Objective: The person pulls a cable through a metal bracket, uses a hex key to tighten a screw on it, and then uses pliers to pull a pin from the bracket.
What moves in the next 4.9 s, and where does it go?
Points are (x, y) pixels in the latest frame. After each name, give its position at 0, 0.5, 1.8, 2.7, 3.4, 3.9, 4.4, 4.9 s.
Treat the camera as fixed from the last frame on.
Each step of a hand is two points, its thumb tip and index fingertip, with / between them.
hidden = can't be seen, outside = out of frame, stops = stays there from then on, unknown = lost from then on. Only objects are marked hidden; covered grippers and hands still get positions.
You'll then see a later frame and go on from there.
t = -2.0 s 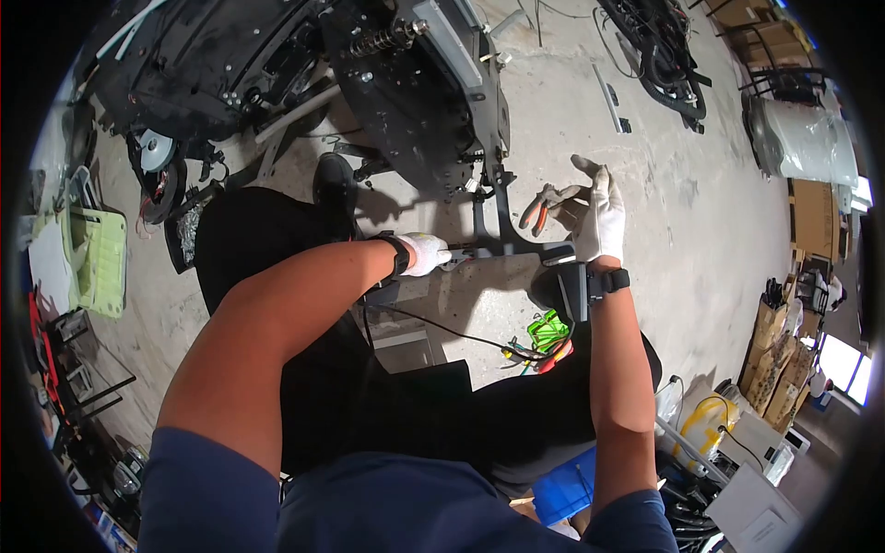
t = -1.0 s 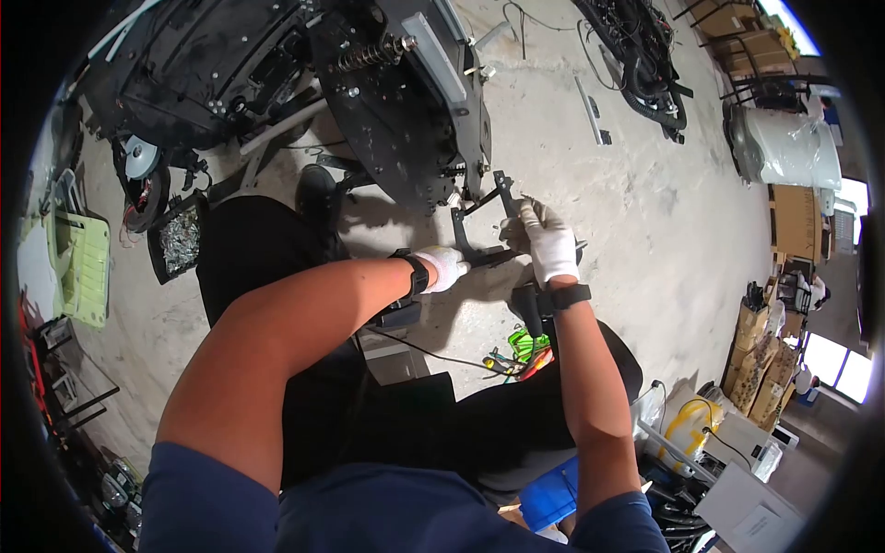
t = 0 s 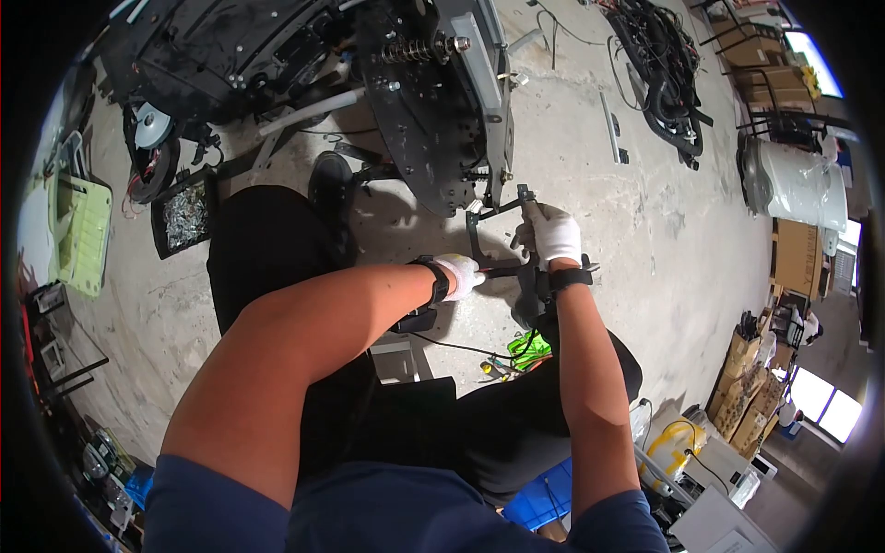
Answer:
right hand: (531, 203)/(524, 219) (532, 210)/(534, 219) (560, 201)/(545, 193) (529, 220)/(522, 229) (523, 218)/(517, 234) (528, 218)/(523, 233) (528, 219)/(522, 231) (533, 220)/(529, 231)

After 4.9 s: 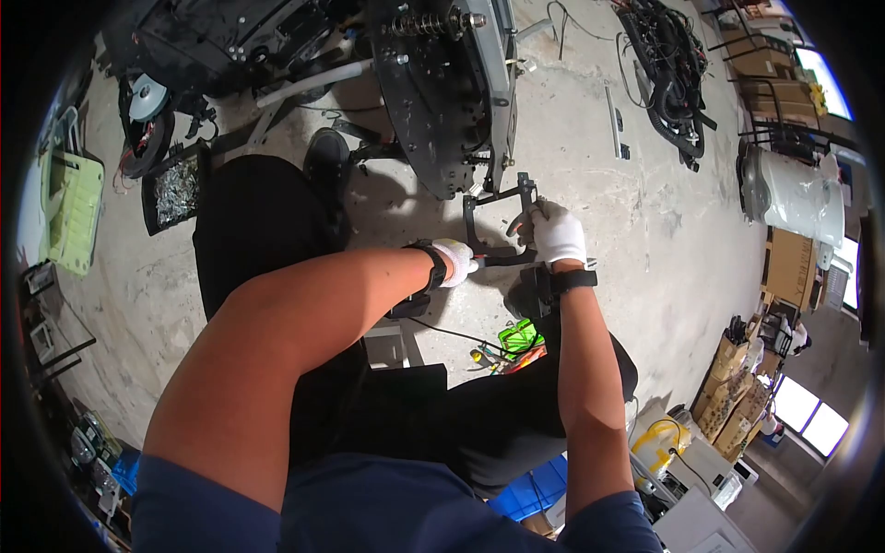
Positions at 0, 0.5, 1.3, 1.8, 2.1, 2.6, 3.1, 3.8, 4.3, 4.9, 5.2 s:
hex key: hidden hidden hidden hidden hidden hidden hidden (536, 201) (544, 191) (544, 154) (547, 156)
right hand: (536, 207)/(531, 218) (535, 210)/(533, 218) (536, 209)/(534, 215) (539, 215)/(536, 214) (522, 214)/(523, 215) (523, 202)/(511, 210) (521, 208)/(522, 214) (516, 213)/(528, 218) (560, 192)/(559, 194) (529, 166)/(533, 165) (531, 159)/(537, 166)

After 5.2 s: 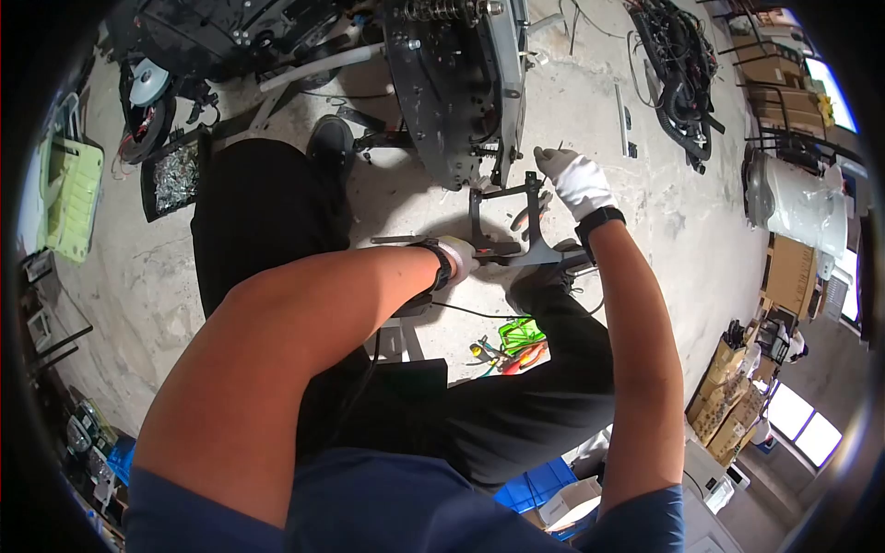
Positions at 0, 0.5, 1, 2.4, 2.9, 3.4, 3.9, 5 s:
hex key: (557, 151) (559, 183) (540, 190) hidden hidden hidden hidden hidden
right hand: (542, 153)/(547, 160) (548, 189)/(535, 205) (523, 194)/(515, 209) (528, 191)/(520, 211) (526, 198)/(515, 217) (524, 193)/(512, 213) (520, 189)/(507, 207) (537, 195)/(564, 190)

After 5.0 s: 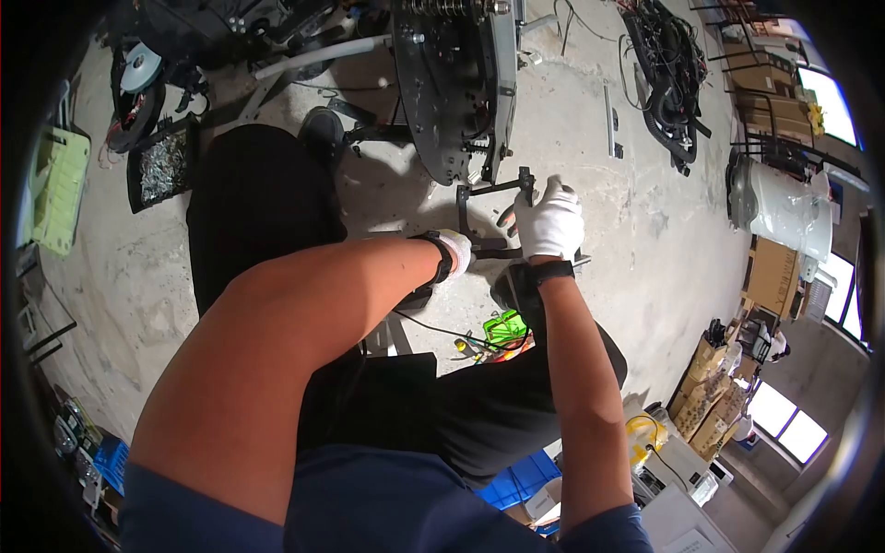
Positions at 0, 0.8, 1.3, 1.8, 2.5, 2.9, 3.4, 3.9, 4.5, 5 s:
hex key: hidden (540, 188) hidden hidden hidden hidden (545, 183) (563, 163) (565, 166) (552, 190)
right hand: (529, 191)/(554, 187) (547, 189)/(551, 188) (535, 149)/(517, 132) (522, 179)/(508, 169) (541, 203)/(522, 194) (538, 199)/(532, 193) (551, 182)/(552, 178) (542, 177)/(545, 172) (576, 180)/(576, 163) (581, 215)/(577, 197)

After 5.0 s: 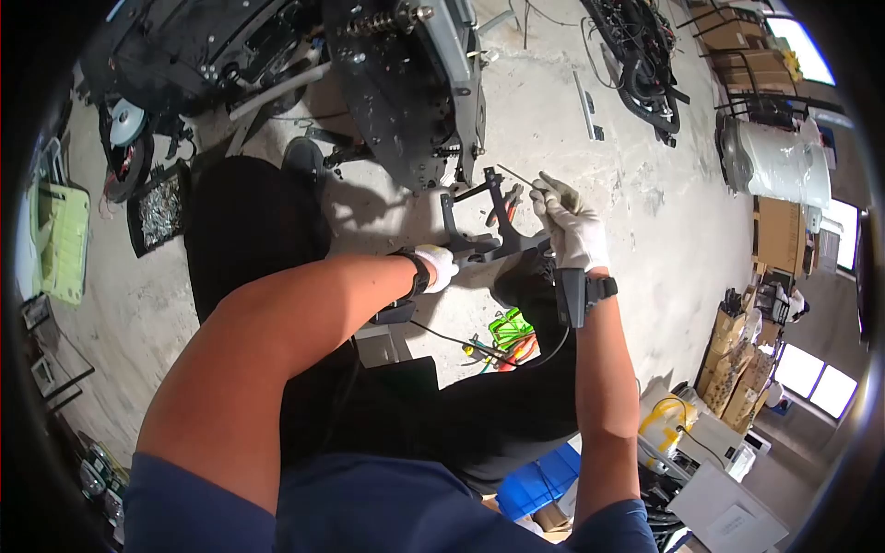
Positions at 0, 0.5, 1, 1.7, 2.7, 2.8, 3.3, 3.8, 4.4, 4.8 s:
black metal bracket: (485, 252) (474, 259) (460, 267) (457, 269) (460, 271) stops
hex key: (519, 177) (523, 199) (493, 201) (477, 202) (483, 200) (481, 199) hidden hidden (487, 204) (488, 200)
left hand: (444, 275)/(441, 273) (433, 289)/(424, 281) (452, 230)/(448, 219) (473, 202)/(470, 196) (486, 204)/(471, 197) (480, 202)/(468, 195) (468, 200)/(466, 192) (473, 201)/(474, 193) (485, 205)/(480, 200) (484, 204)/(475, 195)
right hand: (551, 197)/(546, 180) (555, 209)/(546, 195) (524, 202)/(513, 189) (502, 198)/(498, 196) (495, 183)/(509, 215) (494, 183)/(498, 222) (489, 198)/(495, 198) (487, 203)/(495, 224) (516, 210)/(515, 205) (503, 193)/(507, 218)

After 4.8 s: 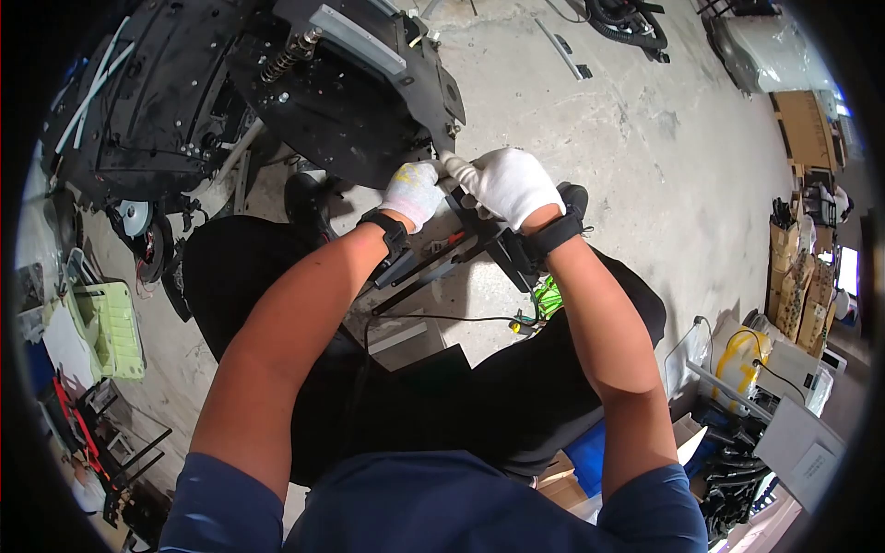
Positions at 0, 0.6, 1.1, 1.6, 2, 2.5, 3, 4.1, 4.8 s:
left hand: (459, 181)/(450, 175) (446, 185)/(442, 175) (452, 180)/(446, 174) (464, 177)/(457, 172) (461, 182)/(452, 174) (458, 184)/(454, 175) (458, 182)/(451, 174) (453, 184)/(447, 176) (440, 183)/(437, 175)
right hand: (455, 164)/(478, 187) (471, 178)/(472, 170) (445, 173)/(473, 195) (471, 159)/(482, 173) (462, 160)/(477, 169) (463, 164)/(468, 161) (454, 158)/(469, 169) (451, 172)/(464, 173) (435, 170)/(465, 190)

